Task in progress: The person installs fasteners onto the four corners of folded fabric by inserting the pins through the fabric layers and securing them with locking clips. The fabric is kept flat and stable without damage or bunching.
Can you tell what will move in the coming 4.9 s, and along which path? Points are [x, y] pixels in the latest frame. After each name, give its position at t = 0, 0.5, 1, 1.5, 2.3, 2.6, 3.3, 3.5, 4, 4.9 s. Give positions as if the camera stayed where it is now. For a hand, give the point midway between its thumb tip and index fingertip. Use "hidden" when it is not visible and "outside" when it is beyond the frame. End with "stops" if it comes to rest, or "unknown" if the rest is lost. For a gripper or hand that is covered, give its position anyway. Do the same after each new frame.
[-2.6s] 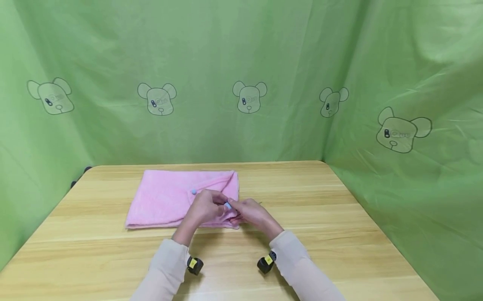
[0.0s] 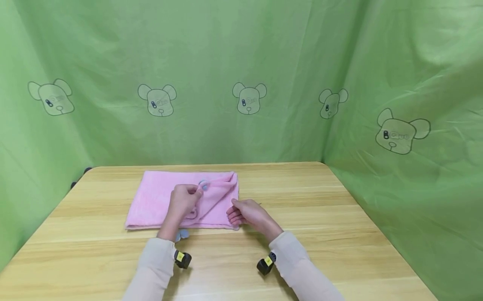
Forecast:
left hand: [215, 190] [209, 191] [203, 189] [206, 191] [216, 186] [235, 208] [231, 220] [229, 218] [231, 219] [234, 212]
right hand: [241, 207] [241, 207] [241, 207] [241, 207] [241, 207] [242, 206] [239, 212] [239, 215] [240, 218] [243, 209]

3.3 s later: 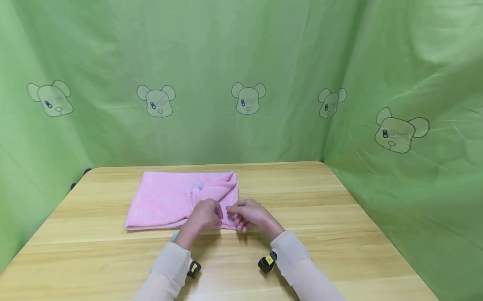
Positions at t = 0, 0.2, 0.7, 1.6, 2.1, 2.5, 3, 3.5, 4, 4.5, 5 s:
small clear fastener pin: hidden hidden hidden hidden hidden [238, 199] [244, 206] [244, 208] [240, 207] [236, 205] [228, 210]
left hand: [231, 220] [228, 218] [230, 218] [233, 212] [237, 210] [235, 209] stops
right hand: [239, 212] [238, 215] [240, 218] [242, 208] [242, 206] [250, 199] [261, 200] [254, 215] [254, 218] [249, 206] [240, 212]

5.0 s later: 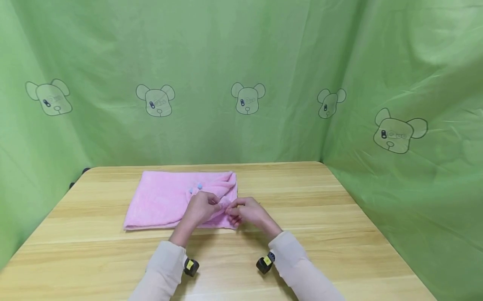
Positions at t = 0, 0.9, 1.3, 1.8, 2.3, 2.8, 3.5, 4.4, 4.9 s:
left hand: [234, 206] [235, 204] [238, 208] [237, 209] [237, 211] [237, 210] [202, 216] [199, 227] [199, 226]

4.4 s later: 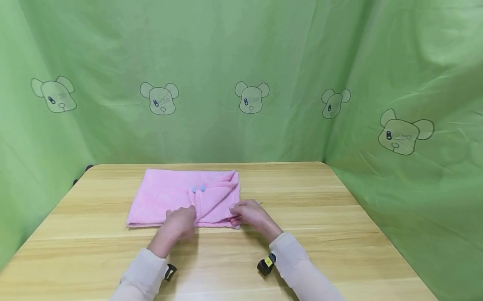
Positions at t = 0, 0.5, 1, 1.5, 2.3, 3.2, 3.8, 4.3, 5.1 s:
blue fastener cap: hidden hidden [219, 202] [225, 201] [228, 204] [228, 206] [229, 207] [230, 208] [230, 201]
left hand: [202, 226] [201, 225] [233, 204] [239, 201] [241, 205] [239, 206] [239, 207] stops

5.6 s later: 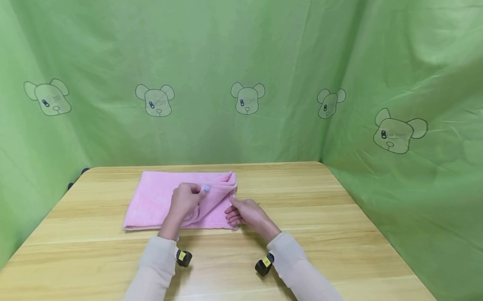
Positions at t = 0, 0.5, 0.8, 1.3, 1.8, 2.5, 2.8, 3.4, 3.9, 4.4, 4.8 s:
left hand: [219, 192] [210, 194] [209, 196] [214, 189] [238, 214] [234, 220] [235, 213] [236, 210] [234, 206] stops
right hand: [240, 206] [239, 207] [239, 207] [240, 208] [246, 201] [241, 206] [239, 213] [241, 210] [263, 195] [265, 205] [265, 214]

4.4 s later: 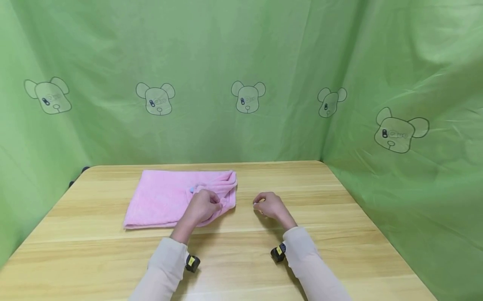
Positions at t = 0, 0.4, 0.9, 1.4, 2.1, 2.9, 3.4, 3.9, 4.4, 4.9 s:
small clear fastener pin: [255, 205] [252, 205] [249, 206] [245, 207] [232, 209] [228, 211] hidden hidden hidden hidden
right hand: [265, 204] [265, 213] [266, 212] [257, 206] [243, 211] stops

